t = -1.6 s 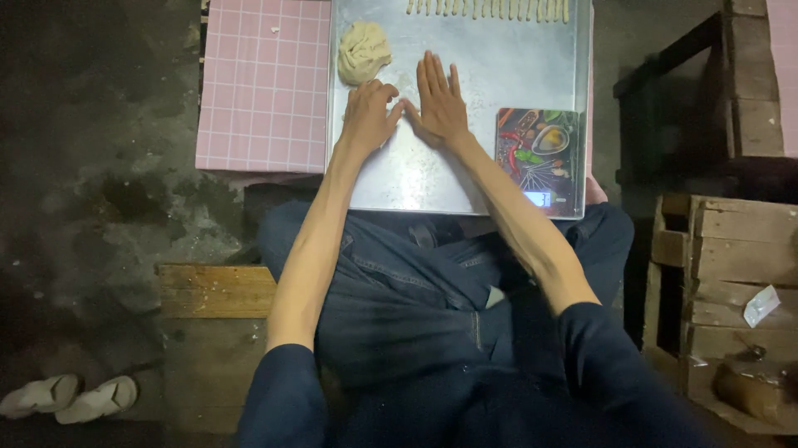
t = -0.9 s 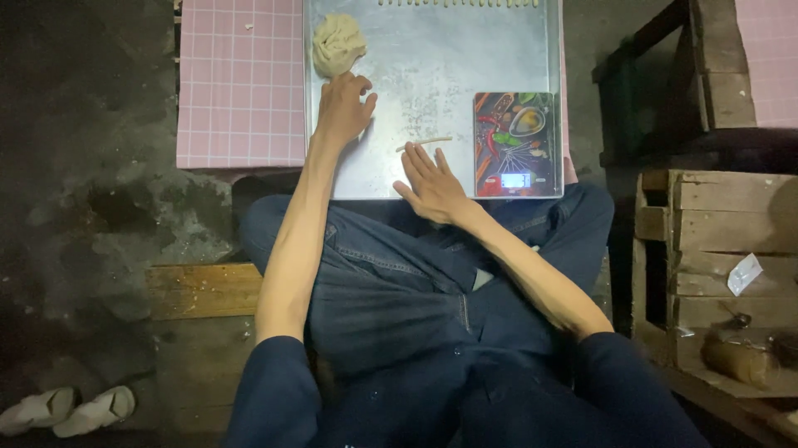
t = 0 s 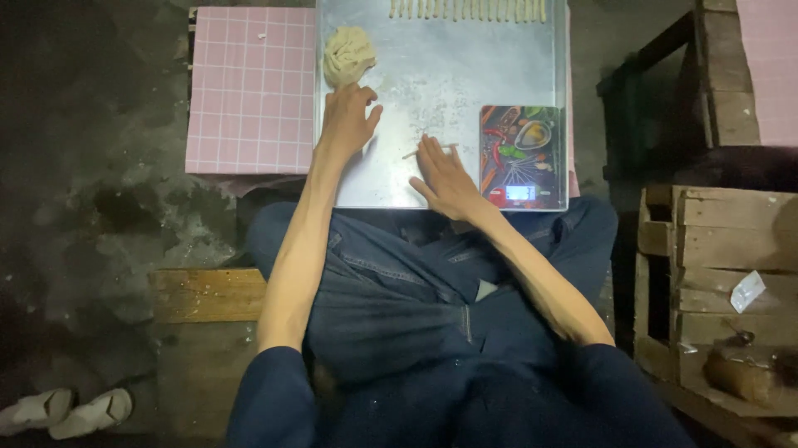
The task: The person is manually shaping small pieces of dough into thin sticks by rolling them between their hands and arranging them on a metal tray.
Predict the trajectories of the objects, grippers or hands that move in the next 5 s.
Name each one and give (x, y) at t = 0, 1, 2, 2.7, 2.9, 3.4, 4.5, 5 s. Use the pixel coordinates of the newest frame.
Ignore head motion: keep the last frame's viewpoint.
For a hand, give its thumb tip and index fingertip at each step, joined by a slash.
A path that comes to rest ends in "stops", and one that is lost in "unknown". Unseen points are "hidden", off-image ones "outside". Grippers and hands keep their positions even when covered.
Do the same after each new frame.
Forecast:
thin dough strand: (430, 151) (449, 148) (455, 159) (449, 153) (454, 156) (456, 152) (460, 143) (460, 142)
left hand: (380, 107)/(377, 103) (426, 148)/(425, 142) (460, 155)/(458, 143) (462, 160)/(460, 142) (460, 162)/(462, 143) (458, 159)/(463, 149) (460, 143)/(461, 134) (460, 140)/(459, 130)
right hand: (412, 178)/(419, 140) (470, 150)/(473, 143) (459, 153)/(463, 144) (460, 153)/(461, 148) (463, 149)/(463, 145) (472, 146)/(469, 142) (469, 146)/(469, 141) (464, 149)/(468, 142)

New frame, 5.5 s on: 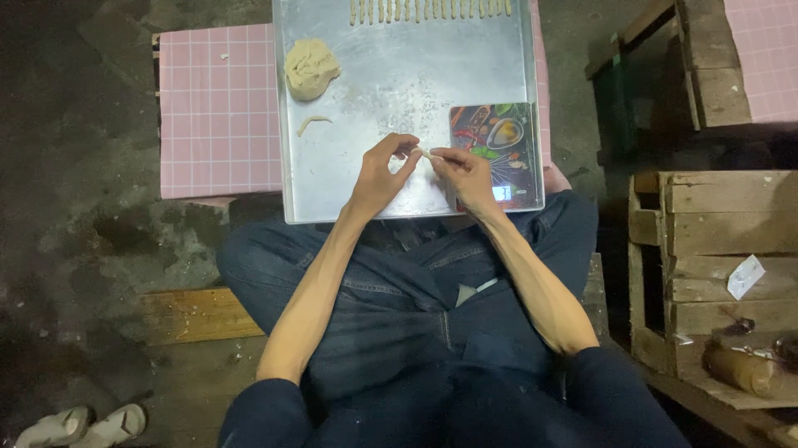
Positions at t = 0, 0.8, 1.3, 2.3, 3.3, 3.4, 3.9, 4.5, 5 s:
left hand: (421, 154)/(418, 142) (423, 155)/(420, 145) (424, 156)/(421, 148) (422, 160)/(426, 153) (426, 159)/(427, 150) (426, 159)/(427, 150) (426, 162)/(423, 154) (419, 151)/(415, 144) (410, 135)/(407, 129)
right hand: (433, 159)/(434, 151) (433, 160)/(437, 150) (435, 158)/(438, 153) (431, 160)/(429, 154) (427, 164)/(428, 153) (426, 164)/(428, 152) (425, 163)/(427, 153) (418, 168)/(422, 154) (419, 172)/(420, 158)

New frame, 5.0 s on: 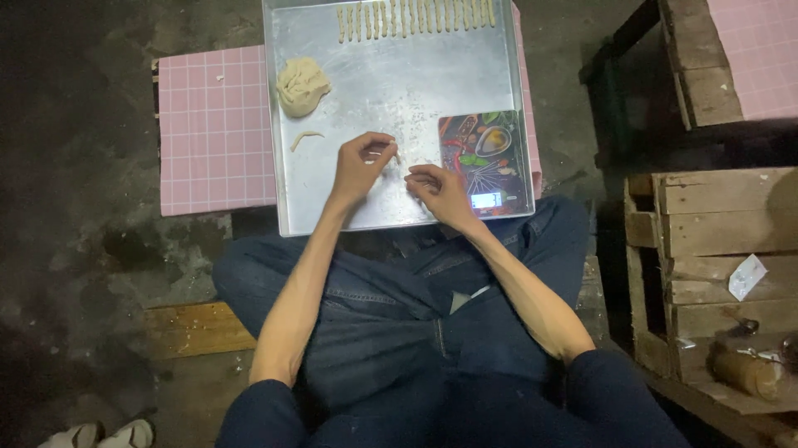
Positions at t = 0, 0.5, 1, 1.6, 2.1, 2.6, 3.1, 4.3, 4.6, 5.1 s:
thin dough strand: (399, 163) (340, 53) (329, 30) stops
thin dough strand: (304, 134) (304, 134) (304, 134) (304, 134) (304, 134) (304, 134) (304, 134) (312, 132) (392, 166) (471, 158)
left hand: (397, 146)/(394, 139) (337, 40)/(341, 43) (326, 6)/(326, 11) (325, 32)/(325, 34) (323, 37)/(325, 31) (326, 14)/(324, 31) (320, 9)/(320, 23) (304, 138)/(303, 139) (390, 169)/(393, 162) (454, 162)/(460, 149)
right hand: (408, 181)/(408, 167) (424, 174)/(421, 166) (424, 170)/(419, 164) (422, 171)/(418, 166) (421, 168)/(418, 164) (423, 171)/(418, 168) (422, 171)/(417, 167) (388, 207)/(386, 196) (389, 191)/(395, 155) (480, 160)/(479, 147)

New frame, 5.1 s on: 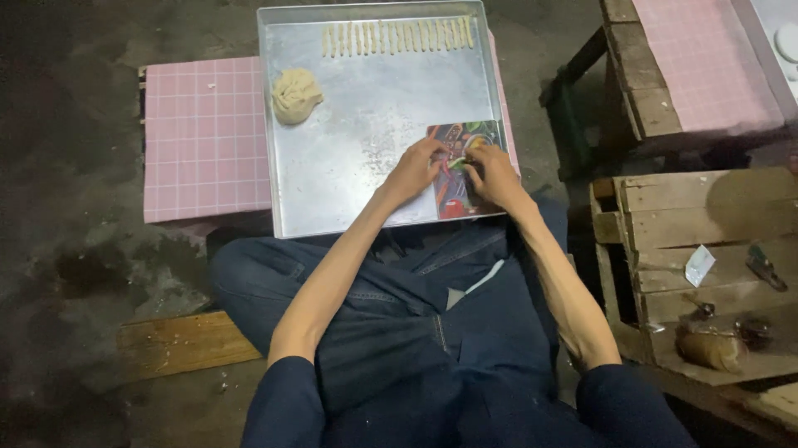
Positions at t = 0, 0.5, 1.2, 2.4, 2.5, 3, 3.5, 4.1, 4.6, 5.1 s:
thin dough strand: (456, 162) (467, 159) hidden (372, 171) (369, 163) (376, 167) (382, 171) (384, 157) (385, 166) (385, 175)
left hand: (442, 165)/(447, 153) (321, 142)/(314, 134) (334, 145)/(328, 140) (333, 146)/(328, 140) (333, 146)/(329, 139) (329, 147)/(324, 140) (333, 152)/(326, 145) stops
right hand: (465, 163)/(463, 151) (488, 157)/(487, 147) (454, 168)/(453, 162) (351, 194)/(373, 173) (347, 179)/(370, 158) (338, 114)/(361, 88) (369, 193)/(387, 167) (355, 185)/(366, 157) (333, 139)/(344, 103) (380, 209)/(377, 185)

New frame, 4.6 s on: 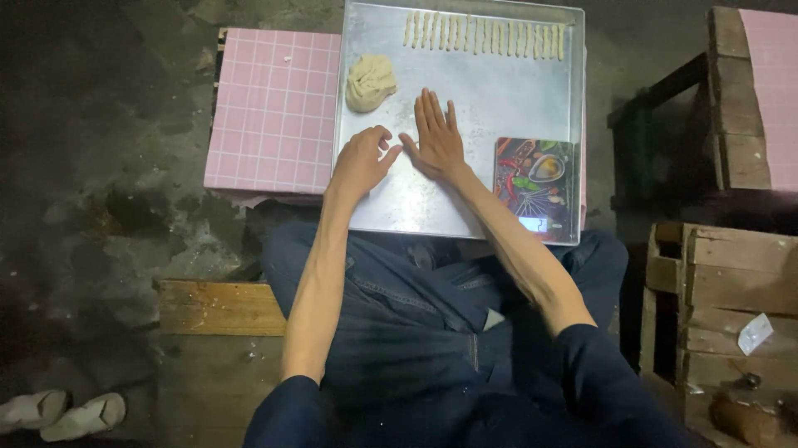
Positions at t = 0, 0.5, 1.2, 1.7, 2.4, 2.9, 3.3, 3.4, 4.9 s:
thin dough strand: (448, 170) (447, 179) (441, 133) (436, 143) (449, 165) (421, 127) (446, 161) (446, 166) (450, 176)
left hand: (398, 147)/(390, 140) (398, 152)/(389, 143) (400, 151)/(389, 142) (396, 152)/(387, 141) (396, 156)/(385, 145) (392, 149)/(382, 140) (391, 155)/(381, 142) (391, 155)/(380, 144) (429, 185)/(424, 169)
right hand: (400, 132)/(417, 96) (435, 214)/(434, 186) (392, 138)/(407, 107) (423, 153)/(440, 122) (438, 189)/(455, 158) (407, 105)/(420, 67) (437, 184)/(449, 150) (441, 192)/(453, 158) (462, 191)/(465, 166)

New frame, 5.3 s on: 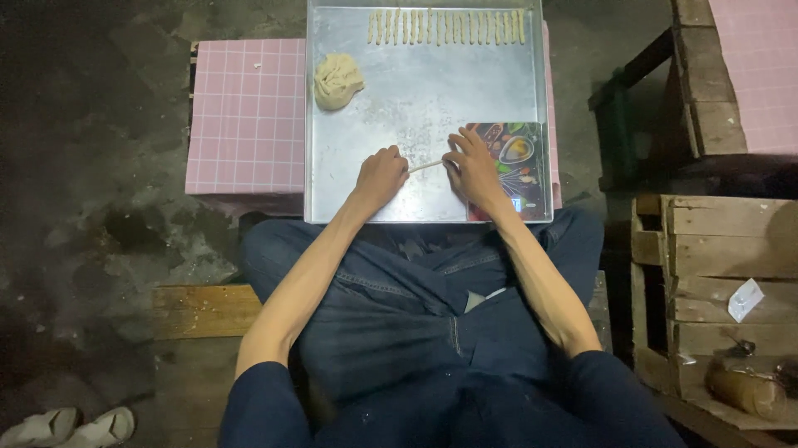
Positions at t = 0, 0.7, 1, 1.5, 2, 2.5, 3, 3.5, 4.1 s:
thin dough strand: (425, 165) (438, 160) (433, 167) (435, 171) (434, 169) (435, 167) (431, 160) (435, 153) (438, 152)
left hand: (405, 174)/(403, 172) (427, 157)/(426, 150) (434, 158)/(431, 147) (439, 162)/(437, 156) (439, 164)/(438, 159) (440, 167)/(438, 158) (439, 176)/(435, 147) (437, 152)/(437, 147) (436, 152)/(435, 144)

